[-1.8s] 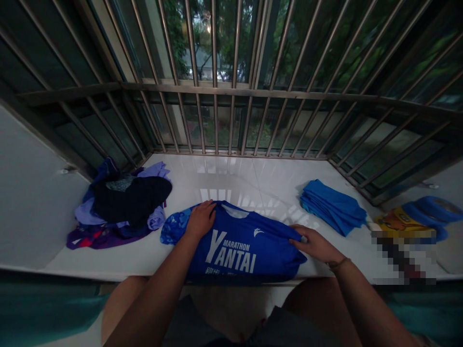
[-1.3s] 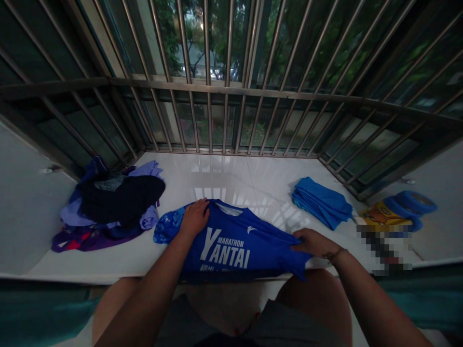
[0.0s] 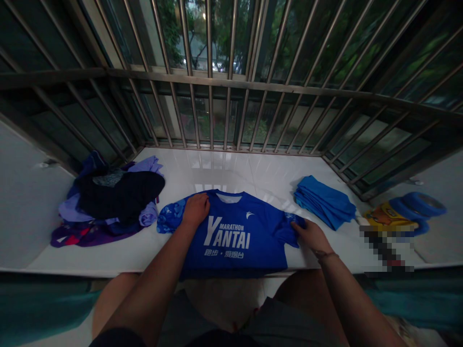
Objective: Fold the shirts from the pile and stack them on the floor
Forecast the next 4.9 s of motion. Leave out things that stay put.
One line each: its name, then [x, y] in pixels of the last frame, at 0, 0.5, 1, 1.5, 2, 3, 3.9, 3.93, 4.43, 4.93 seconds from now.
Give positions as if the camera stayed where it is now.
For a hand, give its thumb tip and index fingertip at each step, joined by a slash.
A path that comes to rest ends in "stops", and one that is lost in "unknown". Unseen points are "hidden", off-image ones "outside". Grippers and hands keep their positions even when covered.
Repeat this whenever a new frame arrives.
left hand: [208, 200]/[210, 198] [207, 201]/[209, 197] [207, 202]/[211, 195] [165, 218]/[160, 221] [206, 245]/[205, 227] [180, 254]/[188, 243] [186, 256]/[188, 252] [187, 257]/[189, 253] [182, 268]/[183, 268] [194, 224]/[206, 218]
right hand: [291, 222]/[294, 226] [250, 223]/[248, 215] [256, 234]/[262, 219] [256, 233]/[262, 219] [256, 233]/[262, 219] [224, 228]/[220, 226] [200, 261]/[201, 259] [200, 260]/[200, 258] [218, 244]/[213, 239] [238, 234]/[235, 231]

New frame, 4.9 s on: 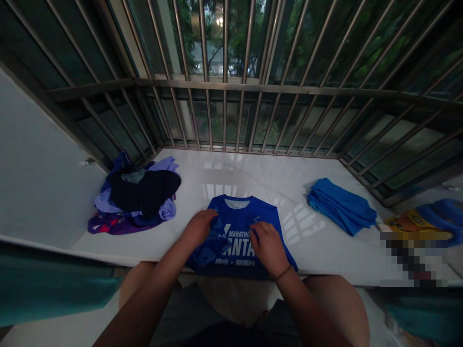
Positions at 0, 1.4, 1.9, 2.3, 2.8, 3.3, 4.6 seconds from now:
blue Yantai Marathon T-shirt: [240, 238] [234, 233] [237, 224] [235, 236] [234, 238] [234, 236] [242, 207]
left hand: [208, 220]/[219, 215] [221, 192]/[216, 192] [211, 179]/[209, 179] [195, 231]/[198, 232] [201, 199]/[202, 200] [204, 199]/[203, 196] [204, 203]/[207, 203]
right hand: [250, 232]/[247, 229] [267, 199]/[270, 196] [284, 192]/[283, 193] [283, 247]/[279, 248] [272, 208]/[271, 205] [269, 210]/[269, 205] [284, 204]/[281, 203]

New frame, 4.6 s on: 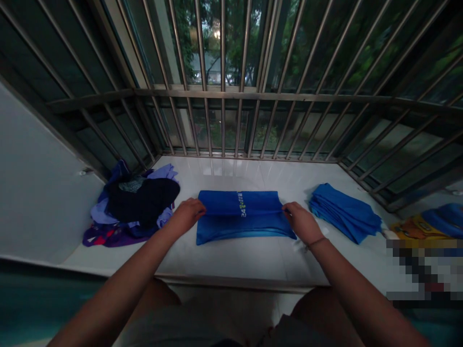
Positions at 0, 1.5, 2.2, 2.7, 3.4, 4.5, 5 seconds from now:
blue Yantai Marathon T-shirt: [242, 216] [237, 247] [240, 245] [240, 249] [240, 253] [260, 249] [239, 249]
left hand: [203, 213]/[206, 213] [195, 264]/[197, 253] [193, 223]/[194, 220] [192, 273]/[196, 264] [186, 261]/[184, 265] [199, 255]/[200, 246] [199, 253]/[202, 248]
right hand: [285, 212]/[281, 210] [285, 258]/[283, 247] [290, 224]/[285, 220] [292, 267]/[287, 260] [298, 268]/[294, 270] [300, 228]/[300, 224] [219, 296]/[215, 263]

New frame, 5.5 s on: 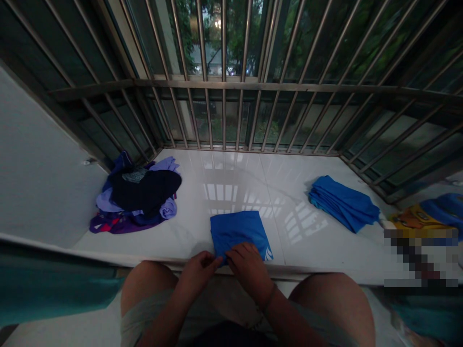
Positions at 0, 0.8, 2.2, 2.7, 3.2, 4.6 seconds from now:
blue Yantai Marathon T-shirt: [239, 235] [240, 240] [262, 228] [314, 216] [378, 200] [378, 200]
black T-shirt with gray patterned shoulders: [143, 191] [143, 191] [143, 191] [143, 191] [143, 191] [228, 299]
left hand: [221, 259]/[214, 268] [211, 252]/[207, 249] [213, 234]/[211, 223] [214, 234]/[212, 223] [181, 211]/[180, 204] [179, 247]/[185, 244]
right hand: [227, 260]/[226, 257] [241, 272]/[234, 256] [272, 216]/[271, 216] unknown

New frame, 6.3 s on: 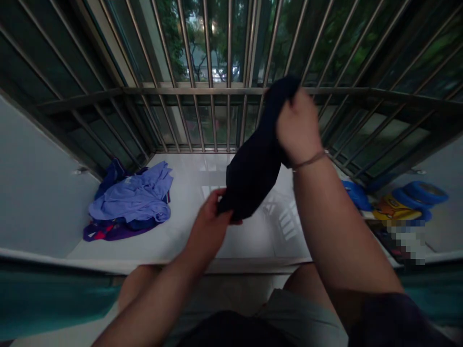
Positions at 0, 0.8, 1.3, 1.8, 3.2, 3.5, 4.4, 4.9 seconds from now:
black T-shirt with gray patterned shoulders: [255, 162] [228, 233] [230, 238] [225, 258] [225, 235] [226, 236] [232, 237] [233, 238]
left hand: [234, 202]/[228, 192] [204, 218]/[208, 216] [199, 210]/[198, 211] [150, 212]/[138, 210] [197, 221]/[190, 215] [195, 207]/[189, 206] [219, 197]/[214, 196] [202, 213]/[210, 209]

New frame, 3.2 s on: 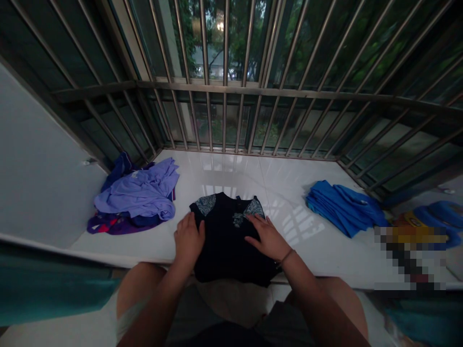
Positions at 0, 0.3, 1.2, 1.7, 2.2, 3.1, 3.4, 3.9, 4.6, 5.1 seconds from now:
black T-shirt with gray patterned shoulders: [230, 239] [231, 240] [237, 241] [239, 244] [238, 240] [242, 233] [238, 230] [236, 228] [239, 228] [239, 222]
left hand: [203, 222]/[196, 214] [201, 207]/[195, 205] [226, 198]/[221, 197] [209, 214]/[217, 211] unknown
right hand: [248, 237]/[246, 216] [245, 238]/[246, 219] [254, 201]/[258, 199] [277, 217]/[268, 213] [270, 288]/[274, 277] [290, 237]/[286, 225] [266, 221]/[270, 212] [267, 215]/[268, 210] [275, 207]/[279, 209] [275, 207]/[273, 213]

